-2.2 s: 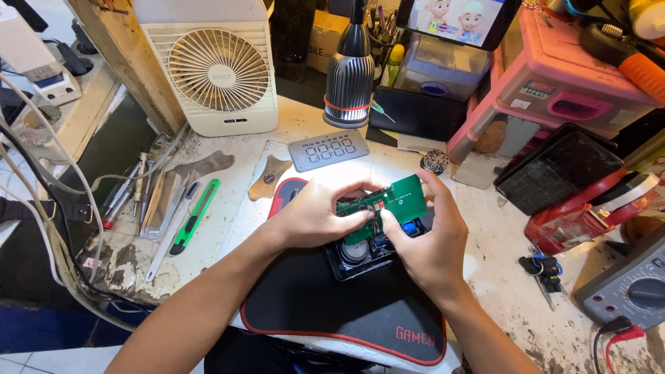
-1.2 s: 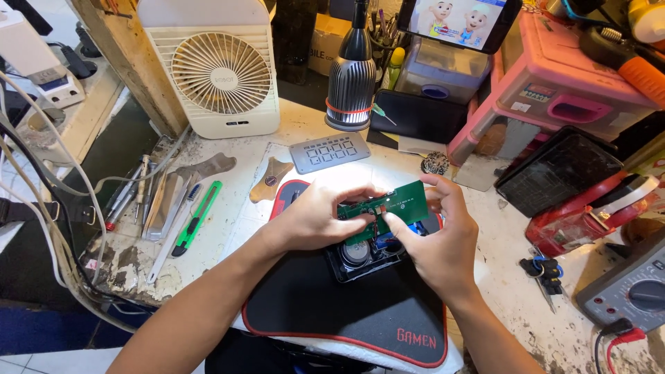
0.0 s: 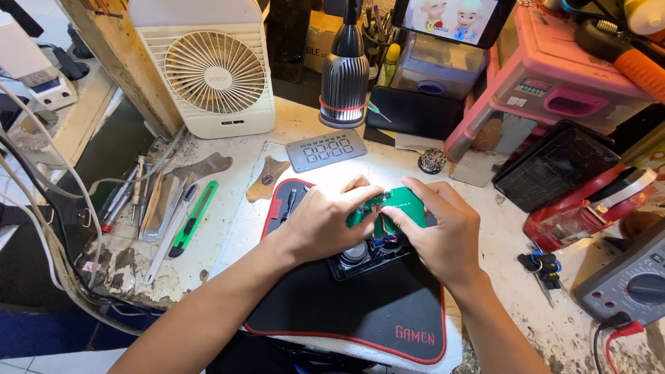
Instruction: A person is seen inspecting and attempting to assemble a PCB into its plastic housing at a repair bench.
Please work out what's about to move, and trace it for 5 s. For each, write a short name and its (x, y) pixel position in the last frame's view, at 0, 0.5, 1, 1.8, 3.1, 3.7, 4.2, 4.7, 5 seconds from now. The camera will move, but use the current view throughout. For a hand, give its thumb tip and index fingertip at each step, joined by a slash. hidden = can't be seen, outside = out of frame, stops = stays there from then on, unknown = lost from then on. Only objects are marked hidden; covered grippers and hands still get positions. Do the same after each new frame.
left hand: (374, 217)/(386, 192) (377, 216)/(388, 188) (376, 211)/(385, 191) (376, 210)/(382, 181) (373, 209)/(378, 192) (365, 211)/(380, 189) (373, 212)/(386, 192) (374, 216)/(384, 183) (366, 236)/(378, 200)
right hand: (388, 208)/(403, 178) (392, 210)/(402, 178) (390, 209)/(401, 181) (388, 208)/(400, 181) (383, 209)/(399, 184) (393, 208)/(404, 177) (390, 209)/(397, 186) (390, 210)/(402, 187) (388, 219)/(401, 215)

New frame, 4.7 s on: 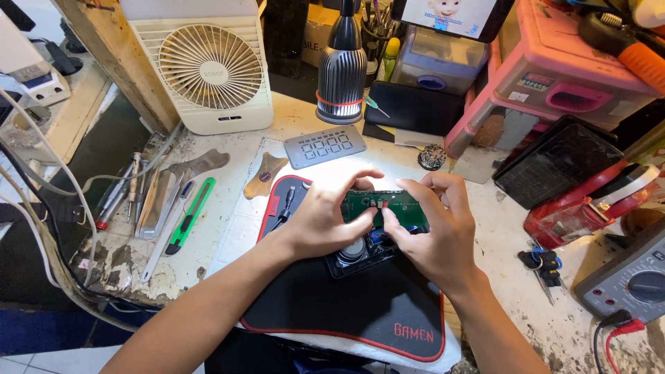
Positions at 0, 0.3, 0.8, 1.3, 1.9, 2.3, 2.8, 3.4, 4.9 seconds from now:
green circuit board: (383, 208) (378, 208) (374, 214) (377, 196) (374, 194) (375, 194) (374, 194) (367, 208) (374, 212)
left hand: (373, 212)/(383, 179) (365, 233)/(377, 196) (367, 229)/(373, 200) (374, 196)/(370, 196) (369, 204)/(369, 194) (368, 201)/(374, 183) (366, 199)/(375, 180) (360, 217)/(364, 196) (365, 192)/(383, 192)
right hand: (390, 207)/(402, 183) (388, 215)/(401, 212) (381, 228)/(392, 224) (393, 201)/(399, 196) (398, 201)/(403, 206) (397, 200)/(402, 205) (396, 200)/(401, 204) (385, 222)/(388, 235) (374, 227)/(374, 237)

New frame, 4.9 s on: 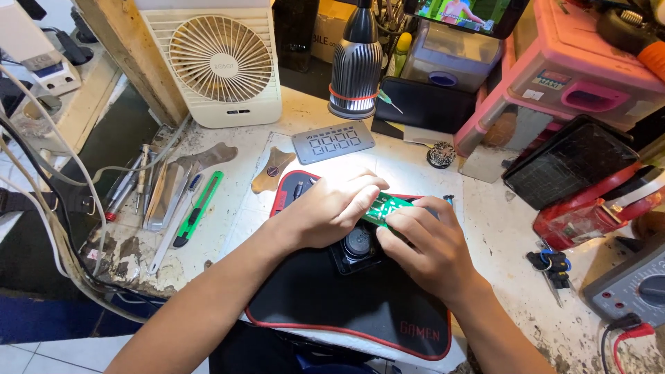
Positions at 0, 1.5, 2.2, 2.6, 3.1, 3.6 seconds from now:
green circuit board: (382, 209) (389, 194) (387, 198) stops
left hand: (374, 189)/(391, 189) (373, 188)/(384, 176) (375, 186)/(384, 169) (375, 184)/(391, 174) stops
right hand: (382, 225)/(382, 235) (387, 202)/(389, 206) (381, 207)/(391, 190) (383, 209)/(393, 198) stops

